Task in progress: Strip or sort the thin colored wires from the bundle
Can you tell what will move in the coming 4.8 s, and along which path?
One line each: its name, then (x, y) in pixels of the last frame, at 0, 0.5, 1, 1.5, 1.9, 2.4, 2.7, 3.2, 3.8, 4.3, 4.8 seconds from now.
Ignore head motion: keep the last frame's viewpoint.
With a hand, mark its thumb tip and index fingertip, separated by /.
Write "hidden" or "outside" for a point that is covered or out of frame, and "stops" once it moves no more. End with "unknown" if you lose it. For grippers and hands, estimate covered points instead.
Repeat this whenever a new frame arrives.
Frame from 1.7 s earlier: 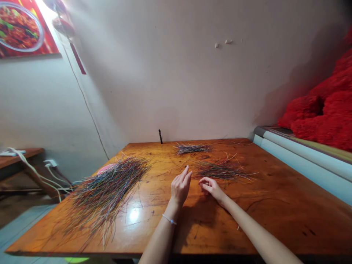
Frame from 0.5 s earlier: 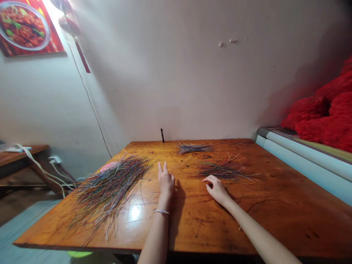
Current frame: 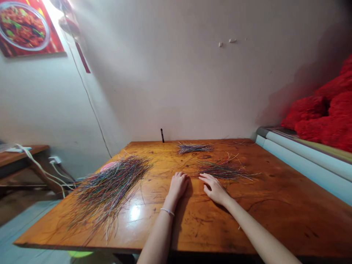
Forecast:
left hand: (187, 179)/(189, 179) (186, 179)/(188, 182) (189, 175)/(189, 177) (189, 173)/(188, 174) (195, 178)/(193, 177) (194, 177)/(194, 176) (194, 176)/(194, 176) (194, 176)/(195, 176) (193, 175)/(194, 176) (190, 171)/(190, 172) (171, 165)/(171, 164)

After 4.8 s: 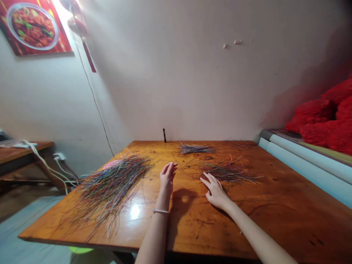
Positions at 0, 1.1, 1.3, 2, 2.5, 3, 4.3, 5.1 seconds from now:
thin yellow wire: (191, 165) (184, 163) (189, 167) (199, 196) (213, 217) (213, 220) (210, 221) (208, 221)
left hand: (173, 165)/(173, 164) (163, 167)/(162, 166) (168, 168)/(167, 167) (178, 170)/(176, 171) (201, 182)/(201, 185) (202, 182)/(203, 189) (205, 188)/(204, 194) (205, 190)/(204, 197)
right hand: (211, 193)/(200, 179) (211, 193)/(202, 179) (211, 192)/(202, 178) (206, 183)/(201, 182) (201, 189)/(199, 192) (201, 189)/(200, 194) (203, 185)/(203, 186) (202, 186)/(203, 188)

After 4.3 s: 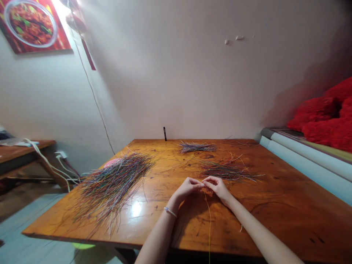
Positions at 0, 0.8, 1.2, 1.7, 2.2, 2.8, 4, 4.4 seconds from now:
thin yellow wire: (210, 219) (208, 219) (210, 219) (201, 220) (200, 219) (198, 218) stops

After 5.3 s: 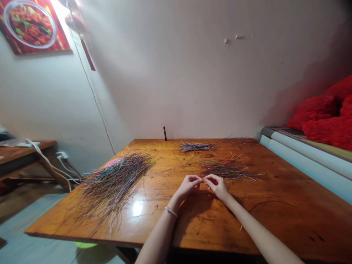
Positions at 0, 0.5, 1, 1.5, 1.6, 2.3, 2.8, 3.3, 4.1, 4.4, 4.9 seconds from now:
thin yellow wire: (193, 213) (195, 214) (197, 213) (214, 217) (213, 217) (222, 217) (223, 217) (219, 217) (221, 218) (207, 218) (208, 218)
left hand: (204, 181)/(203, 185) (205, 182)/(204, 186) (205, 183)/(206, 188) (206, 184)/(205, 191) (206, 184)/(205, 191) (202, 178)/(205, 180) (201, 177)/(204, 181) (205, 182)/(206, 188) (207, 184)/(207, 193) stops

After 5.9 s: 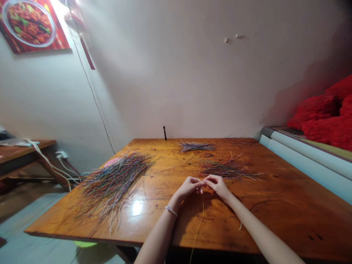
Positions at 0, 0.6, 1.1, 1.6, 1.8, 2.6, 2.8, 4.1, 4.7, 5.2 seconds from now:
thin yellow wire: (202, 217) (190, 209) (187, 208) (188, 208) (189, 208) (186, 208) stops
left hand: (205, 183)/(206, 189) (203, 182)/(203, 182) (204, 180)/(203, 181) (204, 181)/(203, 183) (204, 181)/(203, 183) (204, 184)/(205, 186) (205, 186)/(206, 187) (206, 182)/(205, 186) (205, 184)/(205, 188) (205, 186)/(206, 189)
right hand: (203, 181)/(204, 184) (206, 178)/(207, 184) (207, 179)/(205, 181) (207, 178)/(204, 178) (207, 177)/(203, 179) (207, 180)/(210, 185) (208, 183)/(212, 187) (205, 180)/(207, 183) stops

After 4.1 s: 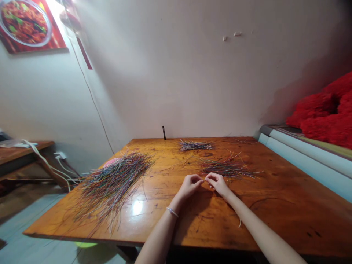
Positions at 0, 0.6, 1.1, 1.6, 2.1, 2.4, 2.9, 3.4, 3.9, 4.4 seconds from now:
thin yellow wire: (186, 208) (185, 209) (185, 210) (185, 209) (188, 218) (190, 218) (189, 218) (193, 217) (184, 214) (179, 206)
left hand: (205, 182)/(204, 185) (204, 183)/(204, 188) (205, 185)/(206, 188) (203, 184)/(204, 189) (202, 178)/(203, 182) (202, 178)/(203, 184) (203, 177)/(203, 182) (200, 176)/(202, 180) (190, 168)/(192, 170) (179, 166)/(181, 167)
right hand: (205, 179)/(207, 182) (206, 179)/(208, 182) (205, 180)/(209, 183) (206, 179)/(208, 183) (207, 176)/(204, 172) (206, 178)/(204, 171) (207, 178)/(203, 172) (208, 179)/(203, 170) (211, 184)/(203, 180) (212, 187)/(202, 179)

